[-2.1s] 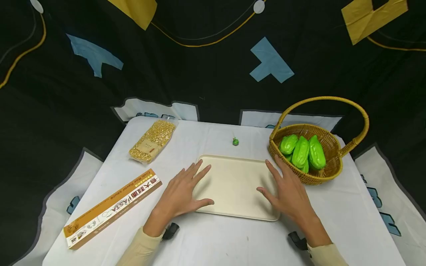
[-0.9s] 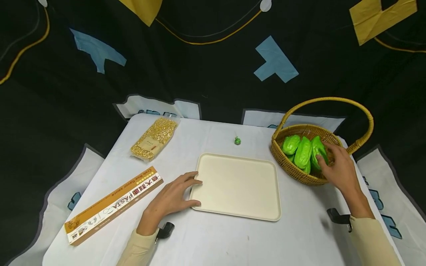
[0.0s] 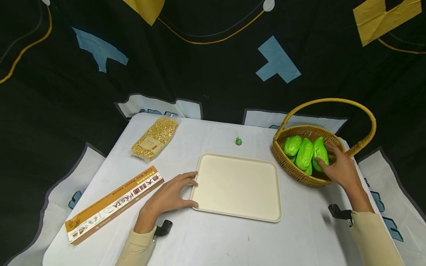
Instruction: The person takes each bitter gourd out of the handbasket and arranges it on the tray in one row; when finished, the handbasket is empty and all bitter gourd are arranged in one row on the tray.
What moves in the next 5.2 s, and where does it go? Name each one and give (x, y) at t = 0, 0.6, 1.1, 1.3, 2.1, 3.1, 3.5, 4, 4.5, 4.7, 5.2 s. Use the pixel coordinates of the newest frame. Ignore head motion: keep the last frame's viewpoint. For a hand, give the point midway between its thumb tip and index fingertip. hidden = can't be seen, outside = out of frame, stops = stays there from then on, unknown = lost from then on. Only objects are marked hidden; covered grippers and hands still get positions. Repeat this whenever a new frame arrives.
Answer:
green bitter gourd: (320, 154) (325, 152) (313, 154) (301, 158) (257, 168) (220, 167) (212, 167) (207, 166) stops
right hand: (314, 150) (322, 149) (309, 153) (296, 157) (252, 166) (214, 163) (207, 162) (202, 161) (213, 157) (228, 154) (269, 149)

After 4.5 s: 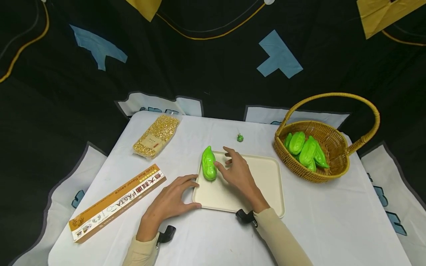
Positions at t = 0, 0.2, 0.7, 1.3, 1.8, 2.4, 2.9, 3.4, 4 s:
green bitter gourd: (308, 151) (308, 151) (308, 151) (308, 151) (307, 151) (308, 149) (311, 148) (306, 147) (281, 153)
right hand: (215, 154) (229, 151) (271, 146) (297, 145) (303, 146) (304, 146) (308, 144) (302, 144) (276, 151)

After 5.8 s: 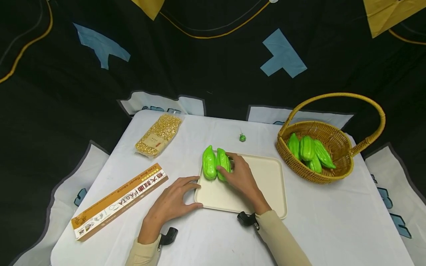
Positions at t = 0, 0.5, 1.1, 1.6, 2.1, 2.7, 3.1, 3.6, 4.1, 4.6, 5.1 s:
green bitter gourd: (307, 149) (307, 149) (307, 149) (307, 149) (307, 149) (305, 146) (307, 147) (307, 146) (308, 145) (305, 146) (294, 152)
right hand: (217, 159) (217, 159) (236, 154) (262, 148) (287, 144) (302, 141) (303, 141) (304, 143) (303, 143) (301, 145) (289, 151)

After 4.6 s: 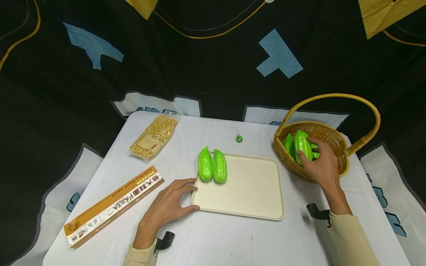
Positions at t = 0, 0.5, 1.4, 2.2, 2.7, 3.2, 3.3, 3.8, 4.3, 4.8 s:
green bitter gourd: (303, 147) (291, 153) (258, 166) (238, 170) stops
right hand: (298, 145) (286, 152) (254, 164) (233, 167) (229, 165) (227, 165) (227, 165) (234, 164) (258, 156) (290, 145)

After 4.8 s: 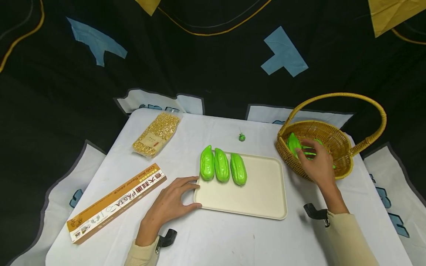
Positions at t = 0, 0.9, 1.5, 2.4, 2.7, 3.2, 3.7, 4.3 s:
green bitter gourd: (321, 153) (319, 151) (319, 150) (320, 146) (313, 147) (290, 155) (269, 164) (253, 171)
right hand: (293, 145) (317, 145) (316, 148) (315, 143) (308, 144) (286, 152) (264, 160) (248, 165)

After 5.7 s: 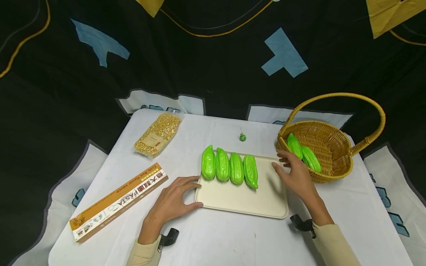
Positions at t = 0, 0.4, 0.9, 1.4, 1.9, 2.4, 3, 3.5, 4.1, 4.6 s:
green bitter gourd: (311, 159) (311, 159) (309, 158) (310, 158) (309, 157) (311, 155) (313, 152) (310, 150) (292, 158) (280, 165)
right hand: (269, 157) (289, 152) (304, 150) (306, 152) (304, 153) (305, 154) (309, 147) (305, 147) (288, 155) (276, 162)

